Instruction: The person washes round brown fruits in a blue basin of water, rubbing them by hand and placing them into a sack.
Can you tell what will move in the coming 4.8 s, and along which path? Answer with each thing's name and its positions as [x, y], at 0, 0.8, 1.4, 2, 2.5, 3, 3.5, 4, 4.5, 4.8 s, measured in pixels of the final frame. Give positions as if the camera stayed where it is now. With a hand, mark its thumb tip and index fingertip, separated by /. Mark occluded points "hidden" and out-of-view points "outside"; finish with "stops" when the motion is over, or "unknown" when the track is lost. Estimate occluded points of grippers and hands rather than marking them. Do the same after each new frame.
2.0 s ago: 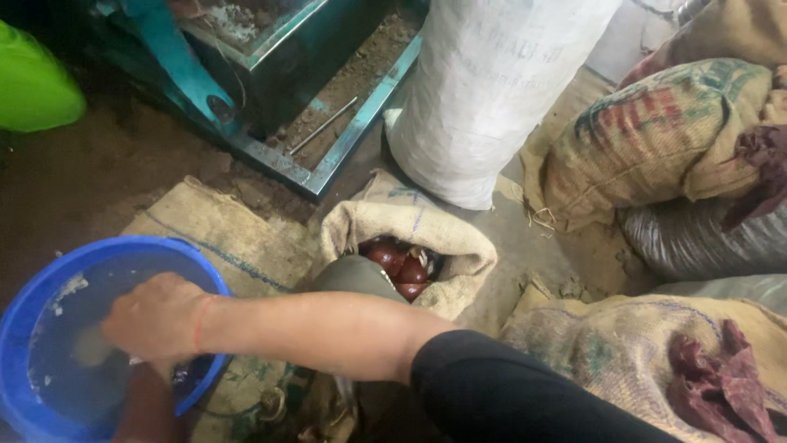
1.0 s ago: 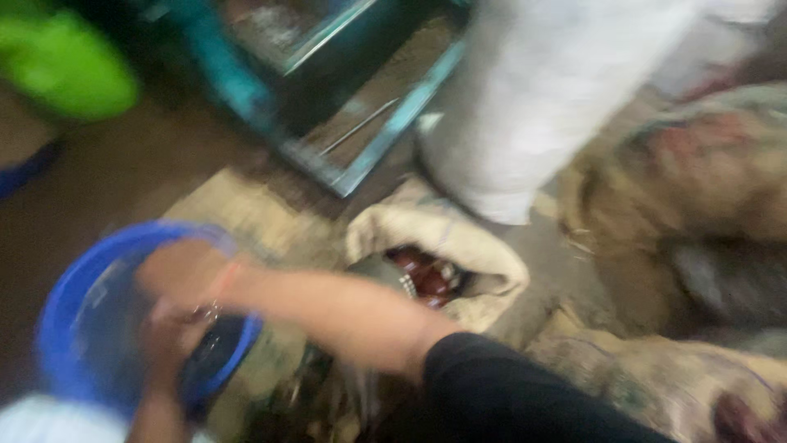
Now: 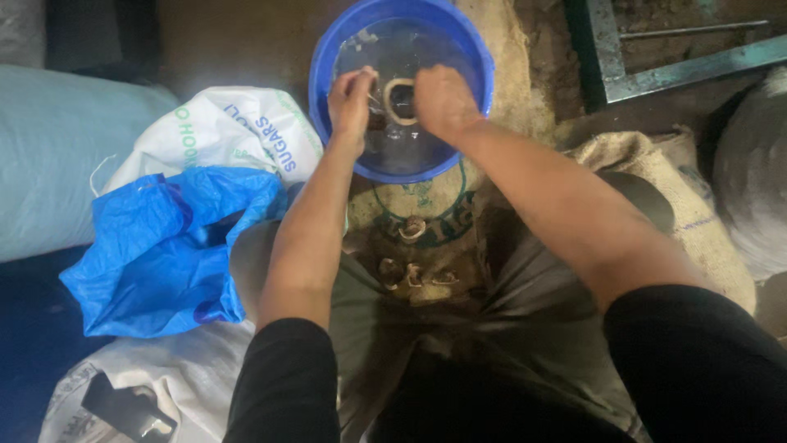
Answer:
brown coconut half with dark hollow and thick pale rim: [401, 101] [447, 139] [447, 139] [447, 139] [447, 139] [447, 139] hidden hidden hidden hidden
large brown coconut half with tan hollow: hidden [379, 97] [386, 100] [402, 86] [412, 86] [414, 85] [416, 87] [412, 106] [406, 91] [406, 99]
left hand: [371, 67]/[372, 70] [401, 108]/[402, 101] [394, 83]/[381, 73] [382, 49]/[408, 68] [398, 52]/[397, 54] [385, 40]/[404, 69] [385, 48]/[407, 66] [402, 64]/[419, 85] [375, 50]/[394, 57] [387, 50]/[409, 75]
right hand: [424, 97]/[428, 98] [431, 91]/[452, 78] [446, 88]/[450, 82] [418, 87]/[416, 86] [414, 72]/[411, 78] [421, 84]/[415, 84] [415, 86]/[430, 73] [417, 84]/[418, 78] [417, 85]/[415, 85] [420, 93]/[420, 97]

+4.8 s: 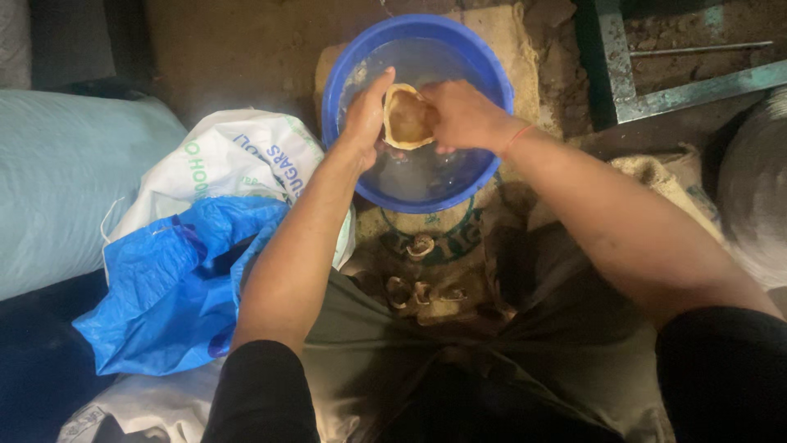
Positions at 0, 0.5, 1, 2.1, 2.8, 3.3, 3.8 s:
large brown coconut half with tan hollow: [408, 117] [409, 100] [418, 133] [412, 123] [405, 140] [427, 142] [407, 61]
left hand: [389, 68]/[410, 91] [386, 63]/[414, 80] [405, 71]/[419, 106] [427, 85]/[404, 92] [409, 168]/[406, 127] [414, 140]/[424, 140] [416, 86]/[430, 90]
right hand: [424, 112]/[423, 115] [425, 94]/[428, 95] [432, 112]/[424, 103] [465, 56]/[466, 44] unknown

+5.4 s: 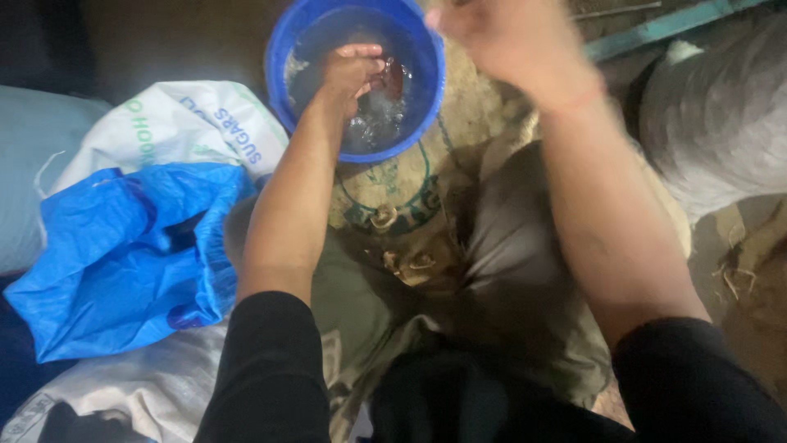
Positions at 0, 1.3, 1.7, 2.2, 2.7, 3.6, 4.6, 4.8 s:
small brown coconut half with tan hollow: [391, 79] [357, 53] [350, 28] [350, 38] [358, 25] [363, 50] [360, 127] [357, 133]
left hand: [380, 65]/[378, 50] [348, 48]/[341, 19] [342, 40]/outside [340, 25]/outside [350, 31]/[341, 52] [351, 38]/[351, 58] [355, 119]/[348, 115] [353, 132]/[353, 121]
right hand: [443, 22]/[457, 8] [370, 45]/[363, 32] [363, 55]/outside [368, 45]/[351, 4] [360, 17]/[360, 12] [371, 53]/[366, 47] [382, 54]/[392, 22] [383, 61]/[390, 31]

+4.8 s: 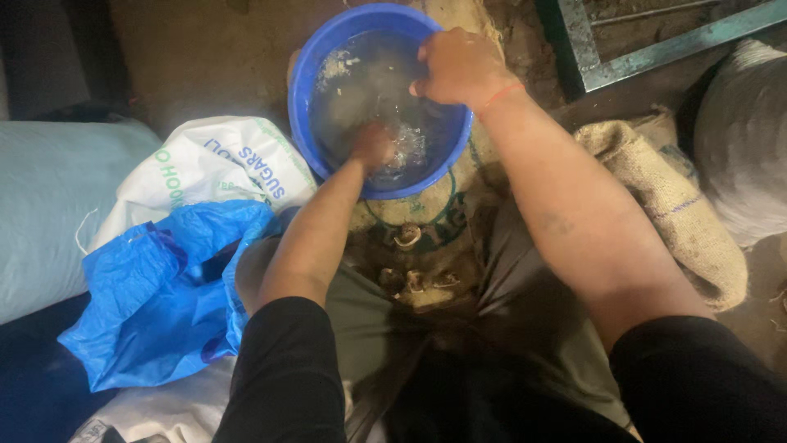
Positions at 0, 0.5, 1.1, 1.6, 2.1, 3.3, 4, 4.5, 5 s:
brown coconut half with dark hollow and thick pale rim: hidden hidden hidden [413, 141] [398, 92] [376, 100] [388, 103] [378, 102] [387, 105]
small brown coconut half with tan hollow: [393, 149] [400, 78] [628, 126] hidden hidden hidden hidden hidden hidden
left hand: [390, 148]/[390, 137] [406, 88]/[415, 88] [388, 154]/[385, 138] [399, 132]/[402, 126] [389, 96]/[397, 81] [354, 76]/[378, 83] [362, 79]/[381, 88] [363, 72]/[387, 78] [366, 79]/[392, 87]
right hand: [419, 94]/[428, 61] [401, 102]/[403, 52] [619, 141]/[625, 112] [681, 176]/[694, 171] [411, 129]/[411, 61] [401, 147]/[372, 110] [408, 134]/[380, 114] [403, 132]/[385, 115] [412, 132]/[387, 108]

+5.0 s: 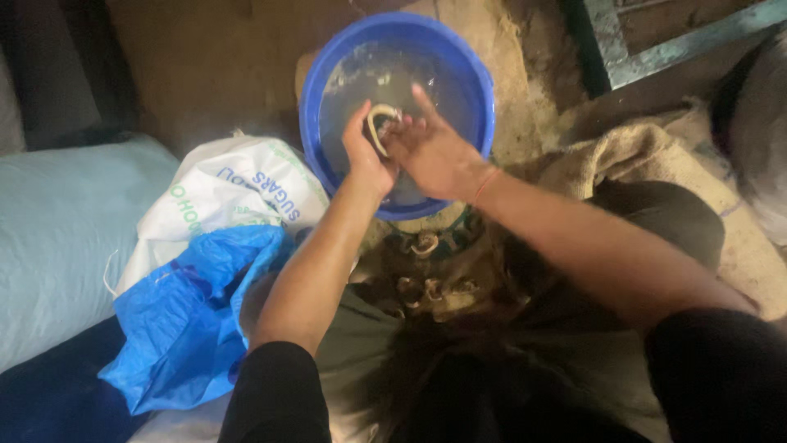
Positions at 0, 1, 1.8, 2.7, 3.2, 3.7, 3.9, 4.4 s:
brown coconut half with dark hollow and thick pale rim: [384, 129] [410, 164] [370, 155] [360, 139] [400, 116] [397, 124] stops
left hand: [361, 102]/[388, 107] [396, 134]/[416, 145] [361, 134]/[356, 116] [336, 129]/[348, 107] [386, 132]/[385, 99] [383, 122]/[379, 104] [383, 122]/[378, 104] [382, 126]/[377, 95]
right hand: [412, 157]/[384, 134] [408, 162]/[411, 159] [395, 155]/[393, 147] [401, 120]/[408, 123] [382, 157]/[391, 80] [389, 163]/[388, 86] [390, 166]/[391, 89] [391, 161]/[396, 89]

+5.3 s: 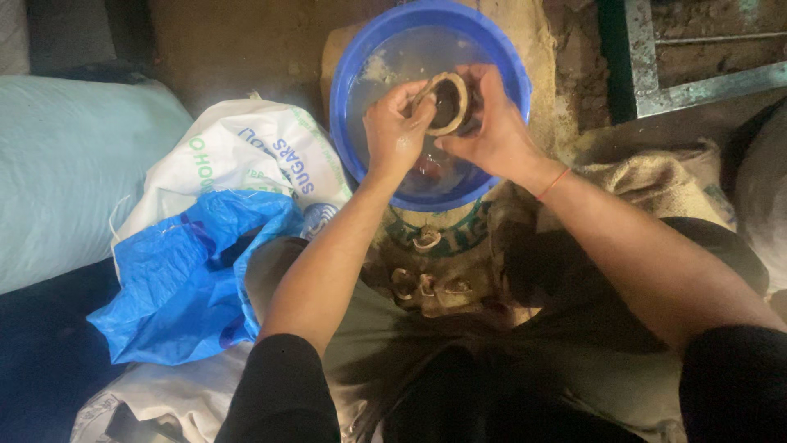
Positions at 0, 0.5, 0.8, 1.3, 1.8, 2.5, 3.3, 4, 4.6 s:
left hand: [430, 98]/[426, 85] [430, 106]/[428, 83] [433, 105]/[432, 87] [431, 108]/[433, 85] [430, 102]/[424, 92] [433, 110]/[428, 90] [427, 111]/[432, 94] [431, 109]/[437, 93] [437, 103]/[439, 94]
right hand: [439, 144]/[459, 73] [438, 144]/[464, 73] [438, 147]/[462, 78] [437, 143]/[462, 74] [438, 151]/[451, 79] [443, 149]/[450, 85] stops

